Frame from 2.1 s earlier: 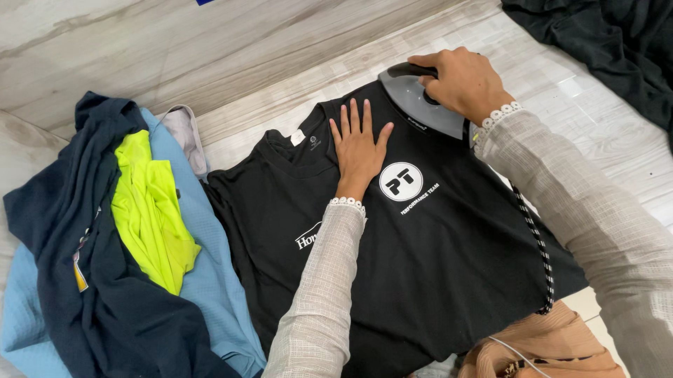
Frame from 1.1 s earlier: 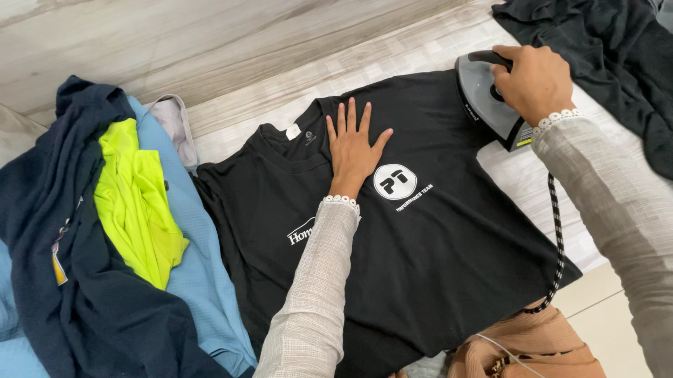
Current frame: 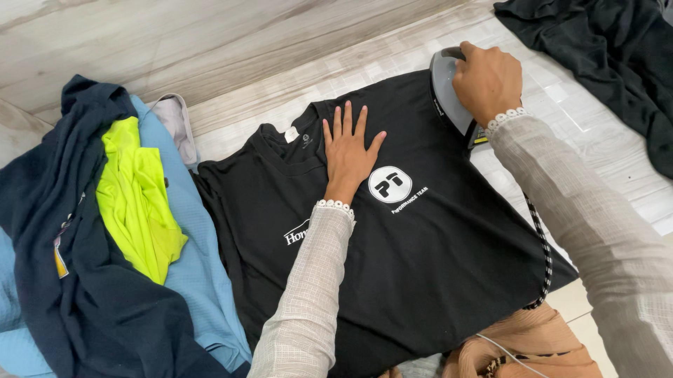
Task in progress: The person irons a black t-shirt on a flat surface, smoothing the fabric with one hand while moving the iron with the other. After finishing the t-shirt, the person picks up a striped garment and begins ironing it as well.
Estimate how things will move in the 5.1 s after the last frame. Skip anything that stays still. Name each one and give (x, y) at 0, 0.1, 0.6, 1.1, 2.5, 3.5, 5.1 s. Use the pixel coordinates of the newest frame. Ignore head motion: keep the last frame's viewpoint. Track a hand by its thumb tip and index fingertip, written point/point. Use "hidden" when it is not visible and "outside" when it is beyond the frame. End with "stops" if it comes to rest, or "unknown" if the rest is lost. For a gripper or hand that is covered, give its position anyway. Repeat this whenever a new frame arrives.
grey and black iron: (452, 94) (461, 86) (559, 93) (582, 113) stops
black HomeGoods PT t-shirt: (389, 236) (388, 234) (389, 237) (363, 245) (360, 281) (165, 347) (24, 301)
left hand: (384, 132)/(363, 106) (384, 133)/(364, 106) (386, 135)/(367, 108) (267, 163)/(226, 141) (307, 143)/(310, 134) outside (320, 113)/(320, 100)
right hand: (460, 61)/(466, 54) (467, 57)/(473, 49) (563, 74)/(576, 56) (385, 151)/(396, 113) (361, 210)/(351, 171) outside (412, 188)/(410, 157)

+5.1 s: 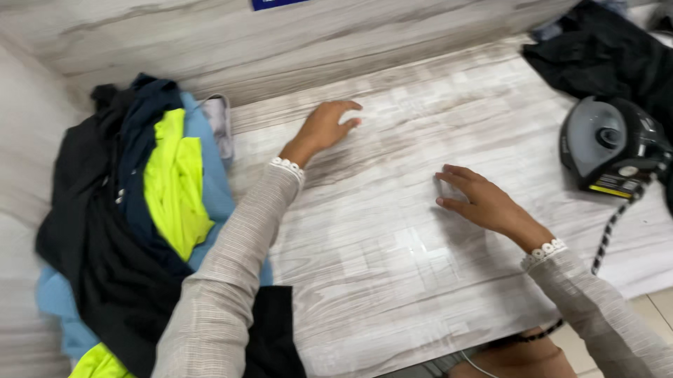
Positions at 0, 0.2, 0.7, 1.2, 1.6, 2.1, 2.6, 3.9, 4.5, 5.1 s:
black ROYAL t-shirt: (610, 58) (610, 58) (642, 68) (519, 90) (345, 120) (308, 141) (308, 143) (290, 204) (354, 198) (353, 202)
left hand: (360, 123)/(360, 111) (435, 158)/(429, 132) (434, 159)/(426, 136) (330, 162)/(332, 152) (336, 172)/(319, 127) (380, 175)/(345, 116) (362, 159)/(354, 116) (247, 95)/(210, 43) (301, 151)/(302, 136) (300, 36)/(310, 43)
right hand: (437, 197)/(437, 170) (602, 127)/(595, 115) (650, 150)/(657, 145) unknown

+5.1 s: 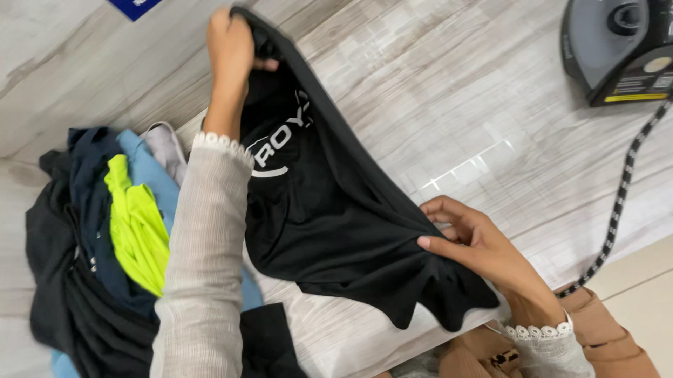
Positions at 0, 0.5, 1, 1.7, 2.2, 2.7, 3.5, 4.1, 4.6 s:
black ROYAL t-shirt: (331, 205) (443, 122) (388, 141) (402, 149) (397, 177) (385, 182) (395, 152) (383, 124) (379, 118)
left hand: (240, 18)/(255, 22) (433, 60)/(422, 18) (249, 156)/(225, 131) (344, 255)/(338, 255) (331, 214)/(325, 211) (302, 153)/(268, 135) (299, 89)/(271, 75) (300, 80)/(268, 68) (356, 213)/(344, 160)
right hand: (424, 242)/(419, 221) (538, 182)/(566, 154) (488, 182)/(493, 153) (538, 194)/(534, 164) (559, 208)/(539, 176) (416, 135)/(417, 107) (411, 34)/(420, 6) (386, 57)/(393, 23) (605, 46)/outside

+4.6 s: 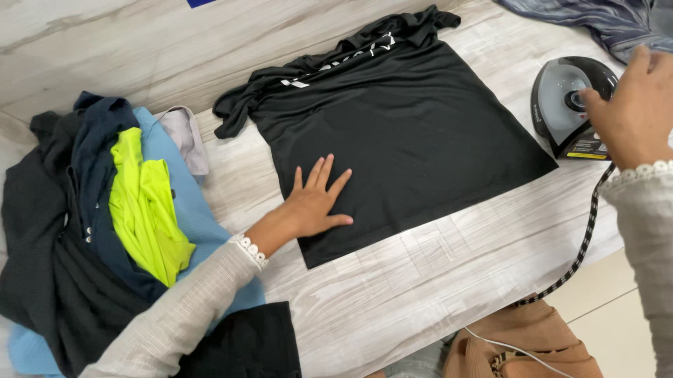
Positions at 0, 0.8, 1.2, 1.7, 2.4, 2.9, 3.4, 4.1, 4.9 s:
grey and black iron: (568, 105) (297, 242) (270, 253) (309, 281) (310, 229) (373, 205) (296, 223) (295, 221) (284, 151)
left hand: (353, 224)/(347, 171) (242, 186)/(249, 183) (259, 198)/(281, 195) (260, 198)/(266, 196) (289, 260)/(294, 253) (292, 266)/(296, 255) (290, 268)/(290, 271) (301, 298)/(297, 299) (290, 263)/(287, 261)
right hand: (588, 104)/(633, 69) (318, 259)/(312, 211) (299, 260)/(281, 228) (334, 292)/(327, 262) (327, 224)/(323, 191) (390, 195)/(390, 164) (324, 218)/(301, 192) (321, 220)/(297, 191) (285, 137)/(277, 111)

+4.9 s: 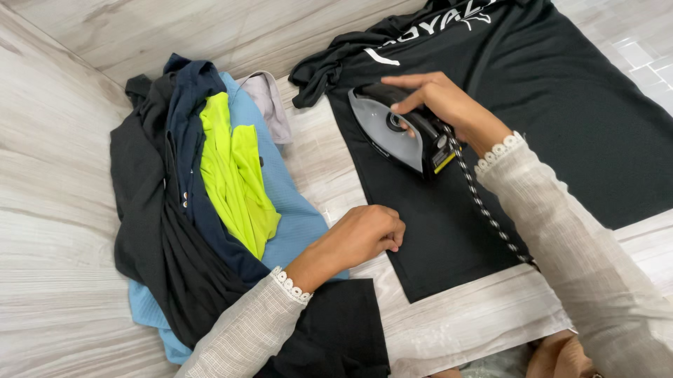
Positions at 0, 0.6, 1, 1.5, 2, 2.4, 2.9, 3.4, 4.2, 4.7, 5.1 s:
grey and black iron: (400, 128) (517, 164) (507, 196) (603, 190) (540, 234) outside (557, 266) outside (625, 161) outside outside
black ROYAL t-shirt: (500, 116) (454, 150) (499, 121) (494, 129) (503, 127) (493, 133) (516, 148) (498, 156) (499, 150) (492, 142) (498, 142)
left hand: (397, 247)/(393, 245) (403, 244)/(395, 238) (416, 204)/(417, 187) (461, 151)/(440, 126) (453, 161)/(436, 134) (440, 163)/(427, 136) (451, 231)/(438, 196) (447, 240)/(438, 206) (497, 194)/(484, 156) (501, 198)/(490, 164) (499, 197)/(489, 163)
right hand: (398, 111)/(383, 82) (534, 153)/(523, 115) (515, 194)/(502, 143) (618, 180)/(623, 131) (551, 247)/(540, 190) outside (592, 293)/(545, 236) outside (639, 151)/(637, 106) outside outside

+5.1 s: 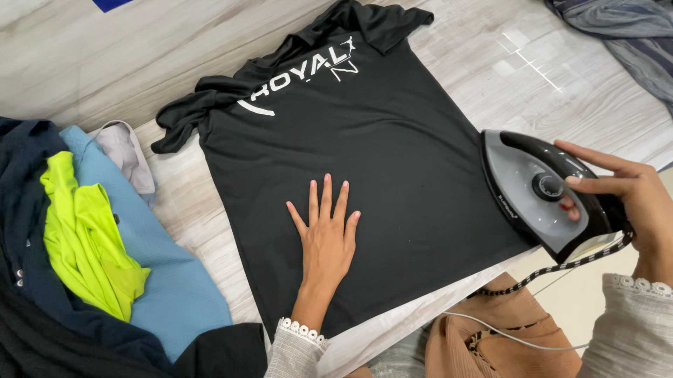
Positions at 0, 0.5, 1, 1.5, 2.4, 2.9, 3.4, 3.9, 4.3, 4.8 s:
grey and black iron: (547, 191) (486, 265) (450, 210) (405, 136) (410, 220) (357, 188) (279, 258) (270, 275) (243, 208) (252, 182)
black ROYAL t-shirt: (352, 163) (356, 161) (357, 170) (345, 178) (348, 206) (340, 227) (333, 194) (334, 189) (334, 221) (333, 231)
left hand: (357, 213)/(345, 183) (358, 213)/(347, 183) (353, 213)/(331, 180) (354, 216)/(325, 187) (299, 230)/(278, 205) (254, 248)/(238, 227) (217, 279)/(194, 255) (206, 290)/(174, 281) (235, 271)/(209, 254) (243, 267)/(215, 250)
right hand: (570, 184)/(565, 145) (513, 274)/(503, 232) (454, 219)/(447, 164) (409, 120)/(398, 87) (413, 222)/(400, 173) (361, 180)/(342, 144) (287, 253)/(253, 229) (273, 271)/(234, 256) (243, 195)/(208, 179) (241, 164)/(218, 146)

